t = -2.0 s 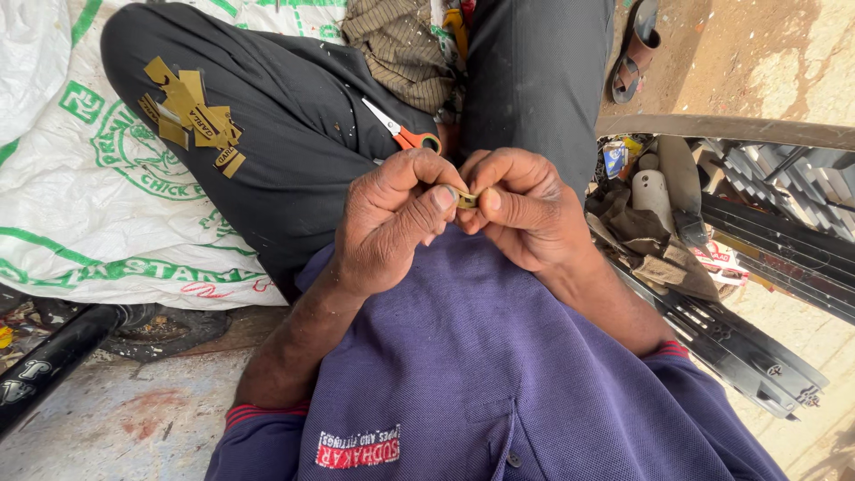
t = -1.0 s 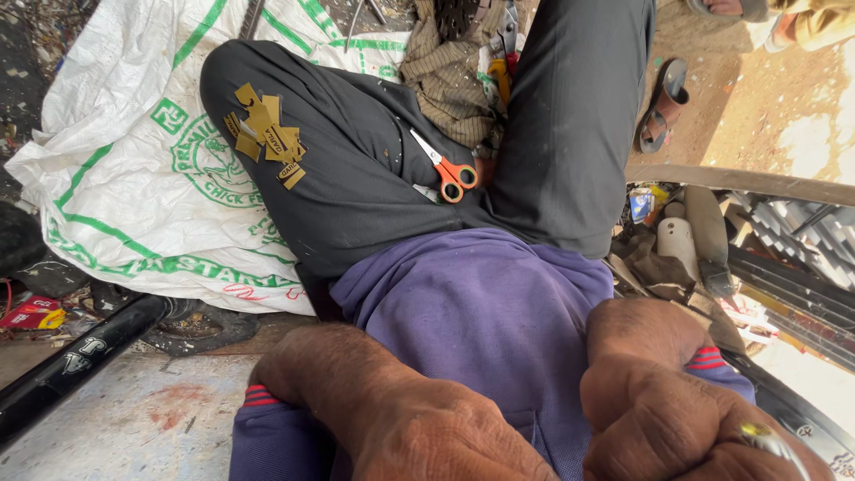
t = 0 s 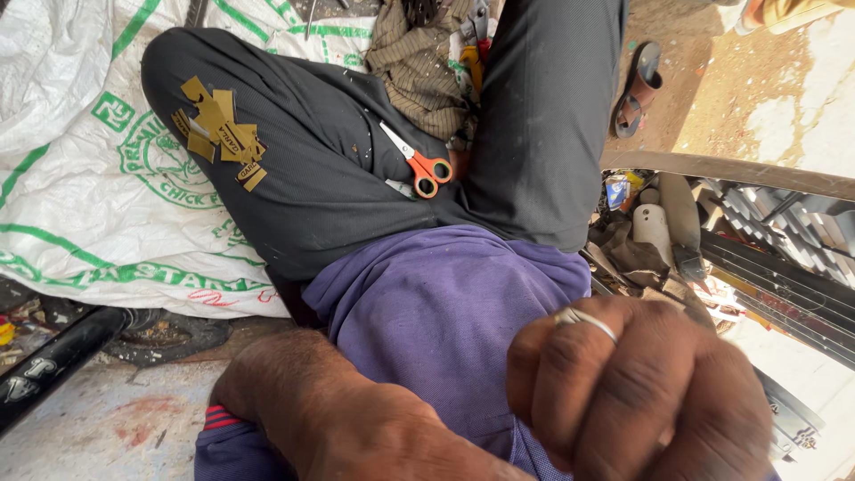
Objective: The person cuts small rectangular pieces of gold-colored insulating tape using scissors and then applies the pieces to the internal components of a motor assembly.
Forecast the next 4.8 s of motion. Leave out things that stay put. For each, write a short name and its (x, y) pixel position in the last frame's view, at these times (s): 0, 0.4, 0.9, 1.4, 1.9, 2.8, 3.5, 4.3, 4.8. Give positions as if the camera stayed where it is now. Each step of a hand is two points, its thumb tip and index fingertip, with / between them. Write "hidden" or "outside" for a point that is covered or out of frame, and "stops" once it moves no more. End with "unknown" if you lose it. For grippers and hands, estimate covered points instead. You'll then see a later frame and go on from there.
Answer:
small gold insulation piece: hidden (444, 169) (430, 157) (429, 134) (420, 52) hidden hidden hidden hidden
dark round motor stator: (419, 8) (419, 8) (419, 8) (419, 8) (419, 8) outside outside outside outside
left hand: (513, 418)/(522, 406) (445, 196)/(439, 180) (422, 161)/(420, 155) (429, 142)/(419, 133) (412, 64)/(411, 40) outside outside outside outside
right hand: outside (460, 167)/(459, 159) (436, 159)/(438, 152) (449, 147)/(449, 128) (444, 85)/(452, 65) outside outside (448, 1)/outside (443, 0)/outside

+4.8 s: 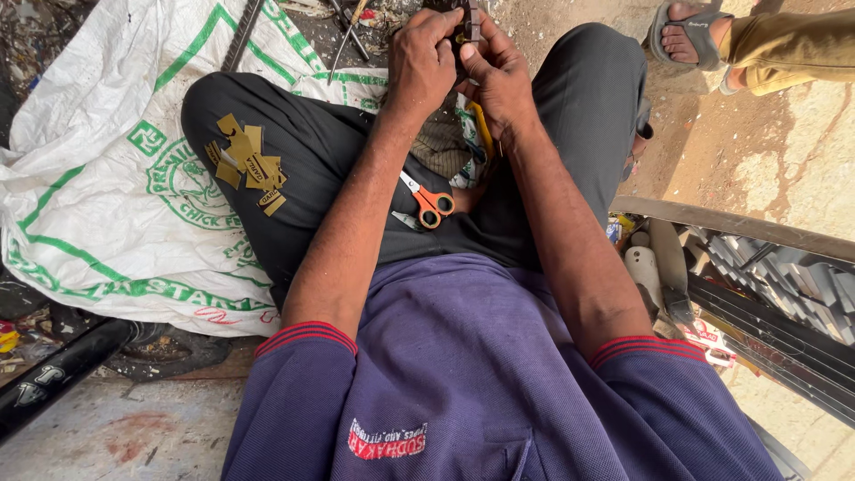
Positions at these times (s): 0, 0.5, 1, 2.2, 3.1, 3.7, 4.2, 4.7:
dark round motor stator: (457, 29) (439, 56) (427, 45) stops
left hand: (446, 36)/(458, 9) (346, 182)/(340, 166) (264, 210)/(238, 204) (415, 241)/(422, 213) (410, 212)/(415, 195) (424, 224)/(424, 216) (423, 230)/(424, 226) (413, 230)/(414, 219)
right hand: (466, 46)/(474, 8) (471, 46)/(503, 5) (484, 89)/(538, 35) (422, 234)/(424, 238) (421, 221)/(418, 213) (441, 227)/(437, 226) (438, 226)/(431, 223) (438, 227)/(438, 205)

